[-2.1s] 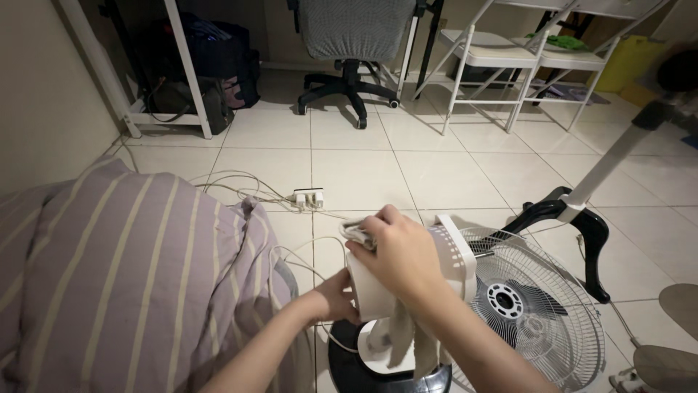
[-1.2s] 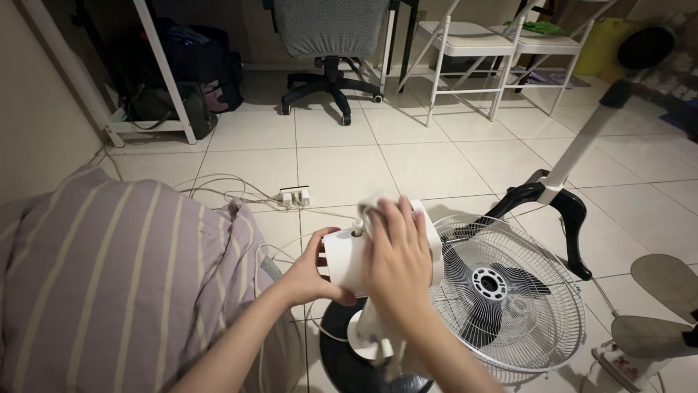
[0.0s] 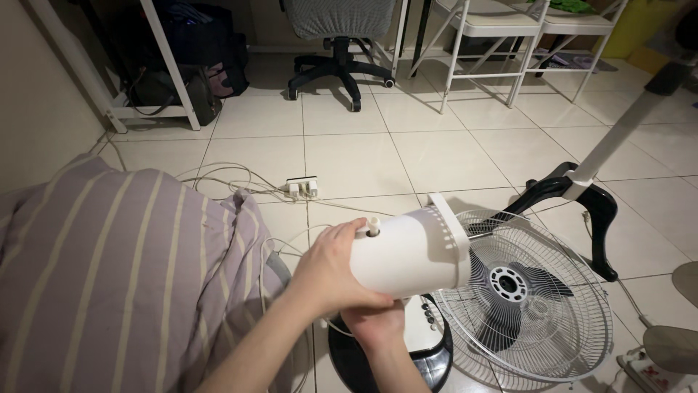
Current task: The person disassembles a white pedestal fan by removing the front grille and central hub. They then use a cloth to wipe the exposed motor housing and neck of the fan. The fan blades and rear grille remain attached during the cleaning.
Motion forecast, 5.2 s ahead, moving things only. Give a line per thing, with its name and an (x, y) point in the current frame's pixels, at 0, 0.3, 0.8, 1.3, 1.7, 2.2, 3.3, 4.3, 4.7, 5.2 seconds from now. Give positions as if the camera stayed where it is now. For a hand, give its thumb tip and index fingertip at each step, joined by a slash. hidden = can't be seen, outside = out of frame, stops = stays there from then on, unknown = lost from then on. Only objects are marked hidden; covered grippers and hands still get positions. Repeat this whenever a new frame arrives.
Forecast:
off-white cleaning cloth: (376, 345) (371, 352) (406, 280) (401, 303) (390, 203) (366, 270) (348, 260) (352, 287) (373, 278) (377, 270)
white fan body with black base: (404, 254) (402, 257) (385, 263) (377, 259) (385, 258) (415, 268) (401, 254) (398, 251) (386, 234) (414, 251)
left hand: (388, 301)/(359, 220) (382, 302)/(358, 218) (356, 297)/(328, 229) (366, 298)/(334, 225) (356, 292)/(332, 228) (354, 334)/(316, 241) (374, 231)/(368, 213) (366, 242)/(340, 226) (423, 323)/(434, 262) (408, 204)/(394, 210)
right hand: (393, 273)/(368, 253) (405, 326)/(383, 313) (353, 306)/(369, 270) (329, 197)/(368, 227) (356, 274)/(386, 234) (367, 341)/(371, 330) (466, 267)/(442, 259) (457, 268)/(434, 257) (451, 273)/(422, 262) (457, 270)/(428, 262)

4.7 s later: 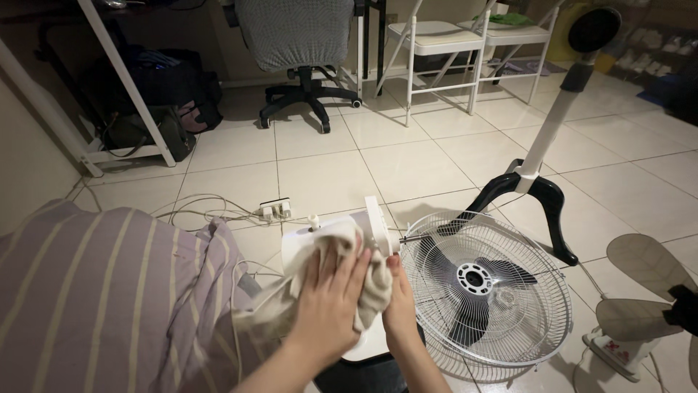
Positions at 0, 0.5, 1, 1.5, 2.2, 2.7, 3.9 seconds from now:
off-white cleaning cloth: (316, 267) (331, 266) (332, 278) (320, 257) (323, 281) (298, 304) (356, 267)
white fan body with black base: (338, 235) (364, 247) (371, 246) (347, 252) stops
left hand: (366, 303)/(365, 246) (349, 204)/(343, 212) (328, 213)/(341, 232) (366, 286)/(360, 236) (302, 238)/(282, 212) (315, 278)/(323, 265) (356, 271)/(348, 219)
right hand: (396, 261)/(375, 257) (399, 256)/(380, 256) (410, 254)/(383, 268) (399, 261)/(386, 256) (392, 255)/(384, 253) (398, 251)/(380, 260) (391, 258)/(368, 253)

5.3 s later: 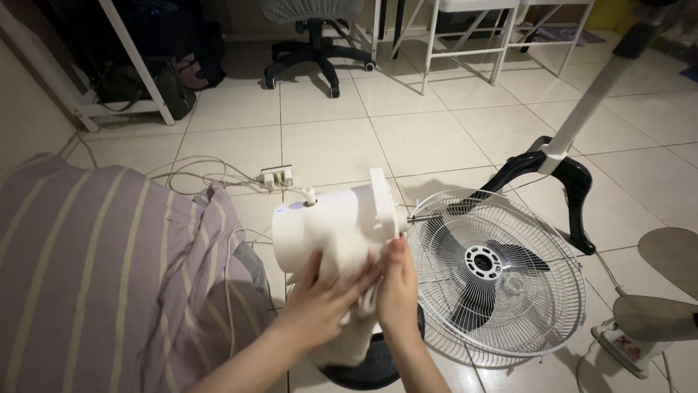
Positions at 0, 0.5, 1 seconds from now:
off-white cleaning cloth: (347, 278) (279, 283) (269, 244)
white fan body with black base: (334, 226) (335, 232) (338, 240)
left hand: (353, 304)/(365, 266) (276, 228)/(303, 231) (306, 207)/(316, 215)
right hand: (400, 246)/(380, 234) (399, 245)/(385, 230) (406, 241)/(407, 230)

